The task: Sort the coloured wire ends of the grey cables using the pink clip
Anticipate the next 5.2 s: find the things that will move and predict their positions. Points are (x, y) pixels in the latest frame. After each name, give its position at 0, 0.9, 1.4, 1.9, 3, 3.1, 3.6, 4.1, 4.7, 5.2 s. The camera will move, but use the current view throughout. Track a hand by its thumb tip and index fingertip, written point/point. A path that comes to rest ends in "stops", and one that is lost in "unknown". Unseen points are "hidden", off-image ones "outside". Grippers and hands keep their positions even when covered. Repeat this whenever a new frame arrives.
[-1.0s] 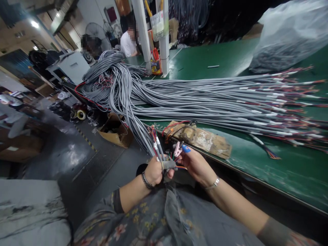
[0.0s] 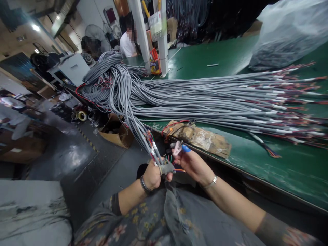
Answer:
right hand: (181, 144)/(175, 148) (181, 145)/(174, 147) (179, 161)/(176, 163) (173, 165)/(178, 167) (182, 144)/(173, 153) (183, 143)/(176, 152) (175, 161)/(177, 165) (185, 142)/(174, 151) (183, 143)/(173, 149) (182, 151)/(177, 159)

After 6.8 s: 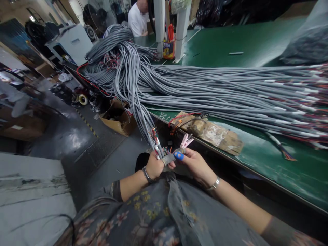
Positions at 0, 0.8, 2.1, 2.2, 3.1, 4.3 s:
left hand: (174, 154)/(172, 161) (183, 155)/(178, 160) (183, 151)/(179, 157) (183, 151)/(179, 157) (181, 155)/(177, 163) (178, 155)/(175, 164)
right hand: (175, 154)/(177, 158) (190, 139)/(181, 146) (193, 135)/(181, 141) (193, 136)/(180, 141) (184, 155)/(182, 159) (178, 154)/(180, 157)

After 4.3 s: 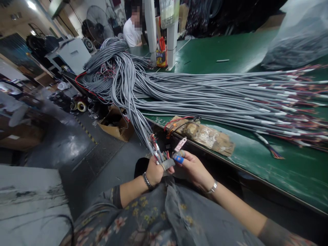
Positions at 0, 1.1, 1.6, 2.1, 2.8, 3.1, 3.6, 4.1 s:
bunch of grey cables: (150, 141) (149, 140) (148, 138) (149, 138) (147, 142) (149, 149) (147, 151) (146, 145)
left hand: (175, 159)/(173, 168) (178, 155)/(175, 160) (174, 153)/(171, 159) (176, 151)/(173, 157) (174, 159)/(174, 157) (186, 176)/(186, 162) (175, 173)/(179, 166) (170, 159)/(173, 153)
right hand: (174, 157)/(177, 161) (186, 136)/(176, 142) (183, 140)/(178, 145) (185, 138)/(174, 142) (188, 149)/(182, 151) (184, 171)/(181, 167) (190, 174)/(185, 173) (172, 171)/(169, 174)

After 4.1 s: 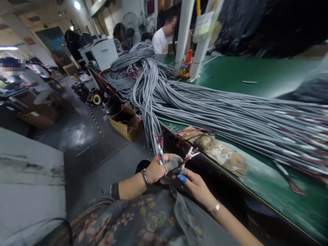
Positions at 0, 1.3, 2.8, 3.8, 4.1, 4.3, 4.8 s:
left hand: (179, 163)/(181, 159) (182, 162)/(176, 172) (186, 169)/(176, 176) (181, 163)/(175, 171) (179, 163)/(173, 168) (183, 165)/(176, 169) (185, 165)/(180, 167)
right hand: (177, 176)/(173, 179) (182, 166)/(184, 169) (180, 164)/(181, 167) (182, 163)/(181, 167) (188, 162)/(185, 170) (199, 153)/(185, 158) (199, 147)/(185, 150)

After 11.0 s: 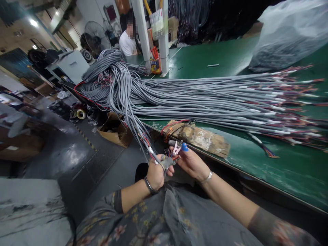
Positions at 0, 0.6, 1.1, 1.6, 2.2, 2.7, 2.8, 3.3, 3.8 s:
left hand: (173, 157)/(171, 163) (174, 159)/(170, 166) (176, 164)/(171, 170) (172, 161)/(170, 169) (176, 157)/(174, 165) (171, 160)/(170, 166) stops
right hand: (181, 144)/(172, 147) (183, 142)/(174, 147) (172, 161)/(174, 162) (177, 152)/(178, 157) (181, 142)/(172, 149) (180, 142)/(174, 147) (179, 144)/(174, 147) (183, 144)/(176, 151) (186, 142)/(174, 148)

